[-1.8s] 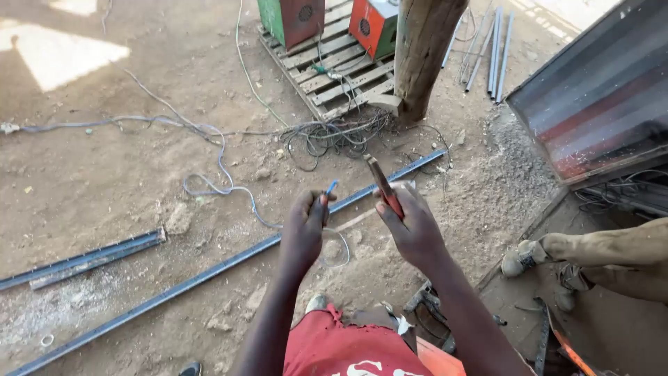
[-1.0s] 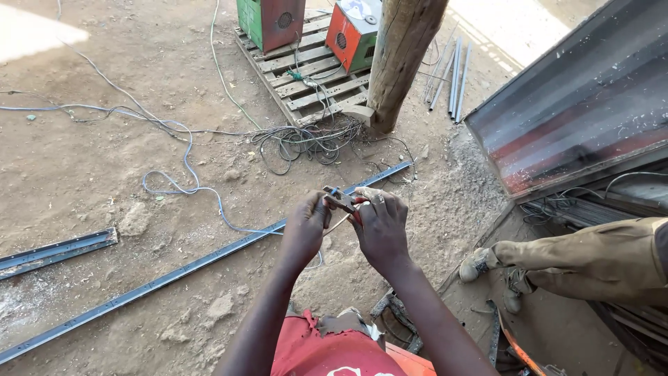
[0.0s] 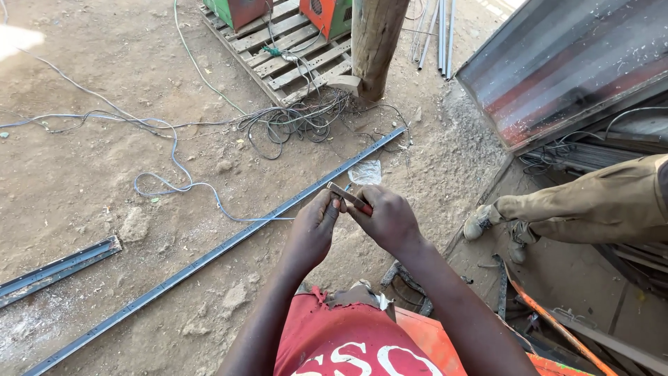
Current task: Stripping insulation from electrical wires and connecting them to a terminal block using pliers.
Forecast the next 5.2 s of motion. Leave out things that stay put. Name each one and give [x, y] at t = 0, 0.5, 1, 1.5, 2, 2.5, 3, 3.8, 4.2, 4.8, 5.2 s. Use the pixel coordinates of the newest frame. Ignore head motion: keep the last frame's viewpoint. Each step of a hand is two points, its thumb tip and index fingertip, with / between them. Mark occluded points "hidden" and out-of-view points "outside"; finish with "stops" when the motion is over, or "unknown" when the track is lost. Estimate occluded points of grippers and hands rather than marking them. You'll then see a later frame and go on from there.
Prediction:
red-handled pliers: [353, 200] [358, 199] [366, 205] [361, 209] [356, 186] [377, 184] [382, 185] [388, 238] [462, 309] [462, 209] [452, 208]
blue and white electrical wire: [340, 201] [350, 210] [370, 212] [361, 221] [354, 202] [369, 208] [342, 215] [433, 284] [407, 220] [423, 234] [422, 243]
left hand: [336, 201]/[344, 210] [350, 202]/[360, 222] [373, 211]/[378, 227] [373, 232]/[370, 230] [369, 213]/[366, 216] [386, 224]/[366, 230] [393, 180]/[413, 154] [408, 238]/[419, 236] [420, 242]/[413, 247] [423, 251]/[406, 265] [417, 254]/[404, 253]
right hand: [344, 209]/[360, 206] [366, 213]/[369, 200] [373, 217]/[376, 206] [362, 224]/[370, 208] [356, 202]/[369, 186] [377, 201]/[384, 187] [375, 205]/[393, 189] [401, 205]/[408, 207] [457, 296]/[461, 306] [466, 217]/[458, 204] [433, 217]/[443, 204]

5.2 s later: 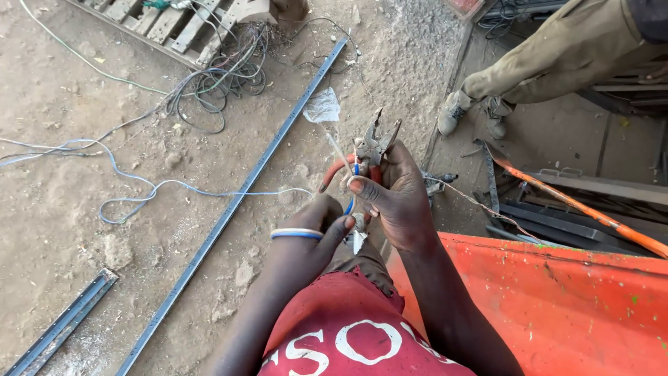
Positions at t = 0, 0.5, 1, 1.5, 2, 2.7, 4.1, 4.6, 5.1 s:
red-handled pliers: [367, 157] [354, 176] [380, 167] [380, 175] [378, 175] [386, 172] [364, 177] [394, 178] [397, 184]
blue and white electrical wire: [350, 207] [286, 209] [268, 203] [289, 192] [287, 187] [296, 176] [281, 165] [298, 172] [302, 180]
left hand: [351, 218]/[341, 218] [339, 180]/[338, 177] [313, 180]/[326, 194] [330, 181]/[337, 194] [338, 180]/[326, 190] [343, 178]/[349, 175] [318, 158]/[319, 171] [333, 172]/[331, 178] [340, 189]/[340, 191]
right hand: [345, 179]/[358, 153] [330, 202]/[344, 170] [357, 172]/[370, 159] [344, 177]/[354, 162] [350, 177]/[357, 172] [357, 179]/[358, 173] [328, 188]/[333, 172] [359, 182]/[361, 177] [363, 193]/[362, 191]

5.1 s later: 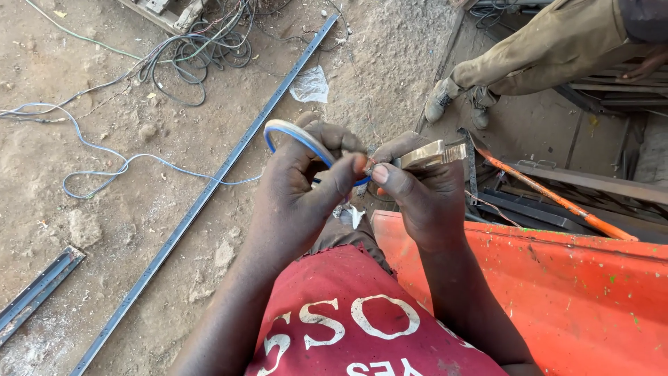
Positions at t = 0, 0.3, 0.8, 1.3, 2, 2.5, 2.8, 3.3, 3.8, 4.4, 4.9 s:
red-handled pliers: [415, 159] [425, 161] [394, 170] [390, 158] [385, 139] [437, 73] [405, 112] [412, 152] [413, 132] [424, 130] [402, 122]
blue and white electrical wire: [317, 149] [324, 166] [306, 149] [308, 144] [315, 124] [317, 109] [387, 108] [362, 107] [380, 68] [374, 74] [430, 83]
left hand: [362, 159]/[360, 162] [369, 176]/[367, 185] [343, 161]/[342, 183] [341, 148]/[340, 170] [291, 112]/[319, 112] [336, 136]/[349, 126] [396, 143]/[403, 154] [353, 102]/[360, 98] [391, 79]/[387, 71] [376, 73]/[379, 86] [446, 86]/[463, 98]
right hand: [379, 167]/[377, 165] [387, 176]/[381, 175] [347, 171]/[364, 169] [351, 166]/[352, 161] [364, 145]/[364, 142] [422, 62]/[420, 65] [389, 119]/[396, 124] [405, 165]/[415, 157] [410, 152]/[413, 142] [425, 133]/[410, 135] [404, 131]/[401, 134]

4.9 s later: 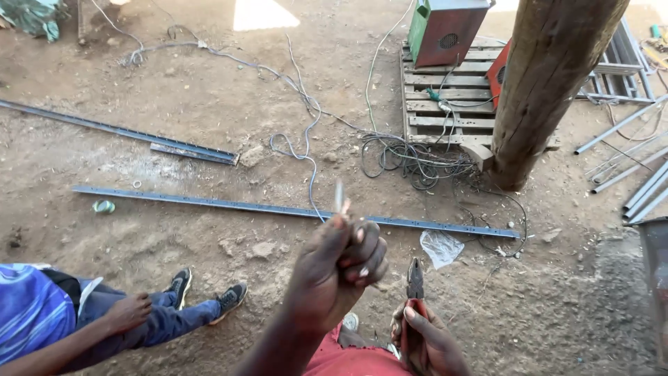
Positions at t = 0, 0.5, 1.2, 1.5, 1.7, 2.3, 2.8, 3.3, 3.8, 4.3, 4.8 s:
red-handled pliers: [414, 305] [435, 301] [440, 311] [448, 296] [455, 285] [481, 303] [510, 317] outside outside outside [598, 355]
blue and white electrical wire: [342, 211] [388, 362] hidden hidden hidden [480, 240] [530, 290] [596, 335] [605, 362] [580, 326] [491, 244]
left hand: [346, 222]/[357, 246] [100, 350]/[90, 347] unknown
right hand: [408, 311]/[404, 311] [430, 296]/[425, 297] [434, 302]/[430, 306] [440, 288]/[437, 292] [448, 273]/[445, 278] [476, 290]/[462, 293] [498, 312]/[502, 302] [578, 368]/outside outside outside [592, 350]/[578, 349]

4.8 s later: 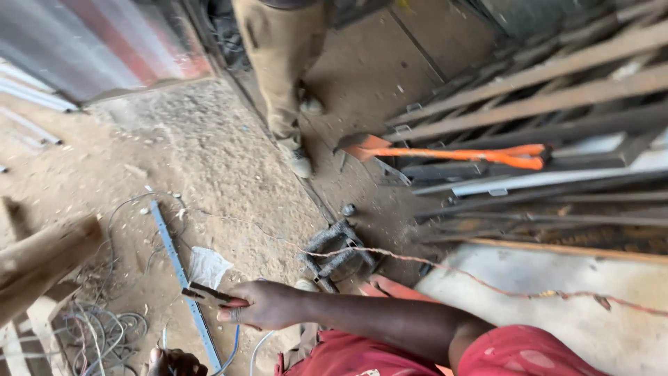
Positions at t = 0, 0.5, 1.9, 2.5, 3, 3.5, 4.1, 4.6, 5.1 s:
red-handled pliers: [221, 300] outside outside outside outside outside outside outside outside
blue and white electrical wire: [163, 345] outside outside outside outside outside outside outside outside
left hand: [155, 346]/[168, 359] outside outside unknown
right hand: [219, 318]/[226, 316] outside outside unknown

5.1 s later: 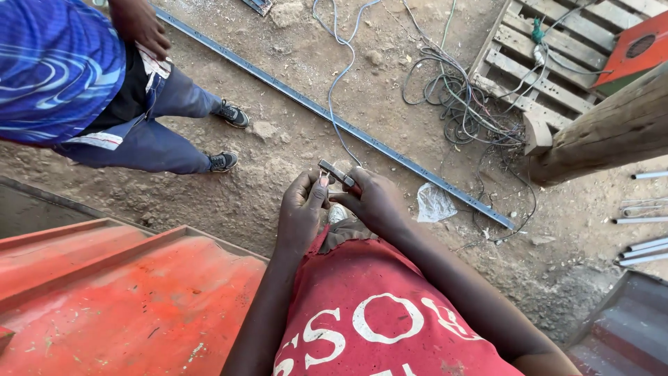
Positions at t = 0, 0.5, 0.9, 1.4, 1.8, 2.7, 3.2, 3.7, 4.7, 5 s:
red-handled pliers: [343, 179] [336, 184] [333, 189] [329, 210] [333, 207] [332, 203] [341, 209] [331, 201] [336, 184] [331, 124]
blue and white electrical wire: [324, 180] [325, 178] [322, 182] [319, 191] [316, 188] [318, 196] [323, 201] [313, 198] [374, 179] [371, 124]
left hand: [325, 179]/[333, 187] [321, 172]/[330, 185] [324, 180]/[330, 193] [316, 196]/[319, 209] [316, 194]/[319, 205] [324, 196]/[325, 209] [331, 195]/[325, 204] [335, 191]/[329, 209] [376, 181]/[366, 195] [379, 127]/[362, 144]
right hand: [334, 197]/[349, 190] [333, 197]/[344, 185] [329, 204]/[340, 193] [330, 225]/[332, 224] [335, 211]/[335, 215] [335, 222]/[344, 211] [321, 224]/[335, 221] [340, 213]/[344, 204] [339, 229]/[342, 225] [332, 176]/[339, 166]

